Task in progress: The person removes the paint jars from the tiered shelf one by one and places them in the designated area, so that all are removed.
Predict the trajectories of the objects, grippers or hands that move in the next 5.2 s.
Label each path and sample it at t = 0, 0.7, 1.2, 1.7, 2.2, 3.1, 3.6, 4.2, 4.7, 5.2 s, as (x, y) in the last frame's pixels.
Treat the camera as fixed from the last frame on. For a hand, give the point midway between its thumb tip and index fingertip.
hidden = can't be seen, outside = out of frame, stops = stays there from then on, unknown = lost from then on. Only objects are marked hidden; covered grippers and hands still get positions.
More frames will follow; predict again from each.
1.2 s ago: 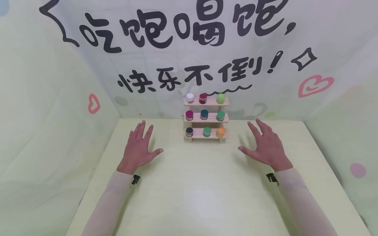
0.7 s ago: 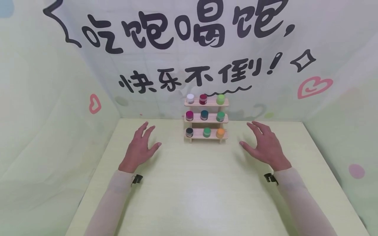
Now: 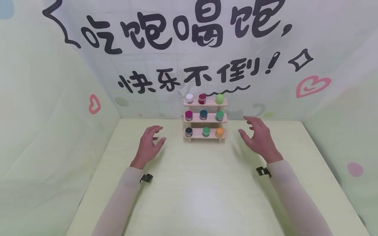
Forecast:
light green paint jar: (220, 99) (220, 99) (220, 99) (220, 99) (220, 98) (219, 99) (220, 100) (221, 104) (218, 114) (213, 127)
left hand: (164, 134) (173, 132) (178, 132) (183, 133) (186, 133) stops
right hand: (244, 125) (237, 114) (230, 105) (226, 99) (222, 97) (221, 97) (222, 98) (222, 102) (219, 112) (214, 126)

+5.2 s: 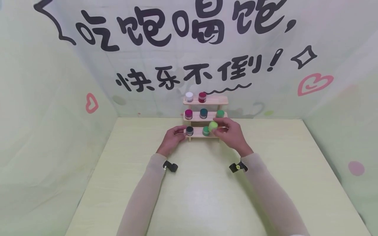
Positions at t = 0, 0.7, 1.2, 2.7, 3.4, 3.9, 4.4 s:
light green paint jar: (213, 127) (203, 146) (196, 157) (190, 157) stops
right hand: (214, 125) (202, 148) (196, 158) (189, 158) (189, 159) (193, 146) (199, 134)

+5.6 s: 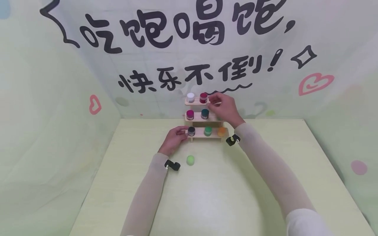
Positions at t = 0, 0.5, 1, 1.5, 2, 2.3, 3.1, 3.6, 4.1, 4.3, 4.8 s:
dark red paint jar: (204, 98) (204, 98) (203, 97) (205, 99) (206, 105) (207, 111) (209, 126) (210, 136) (209, 146) (210, 151) (209, 158)
right hand: (209, 102) (207, 97) (202, 97) (203, 98) (205, 104) (206, 111) (209, 127) (209, 137) (208, 148) (209, 152) (209, 160)

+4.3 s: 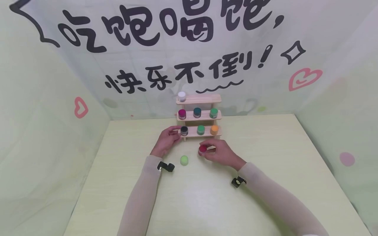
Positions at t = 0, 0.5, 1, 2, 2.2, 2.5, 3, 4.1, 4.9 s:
dark red paint jar: (203, 150) (202, 158) stops
right hand: (203, 151) (202, 160) (201, 162) (203, 157) (201, 154) (201, 148) (200, 139) (193, 109) (186, 96)

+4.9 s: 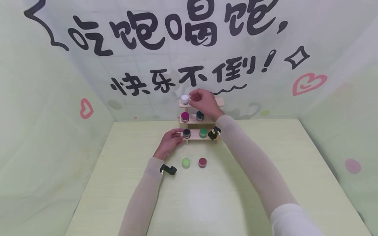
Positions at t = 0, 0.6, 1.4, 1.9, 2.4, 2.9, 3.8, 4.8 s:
white paint jar: (185, 100) (184, 100) (192, 102) (195, 109) (199, 118) (204, 128) (212, 144) (219, 158)
right hand: (189, 98) (184, 99) (191, 102) (195, 109) (199, 119) (203, 129) (212, 145) (220, 160)

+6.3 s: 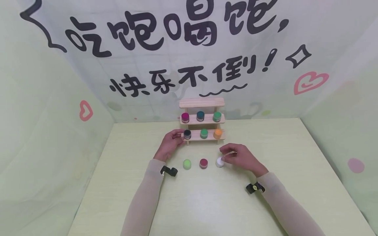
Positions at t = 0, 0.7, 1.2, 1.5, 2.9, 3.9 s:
green paint jar: (217, 117) (217, 117) (217, 117) (217, 117) (217, 118) (214, 131)
right hand: (222, 156) (224, 144) (225, 128) (225, 122) (217, 118) (215, 131)

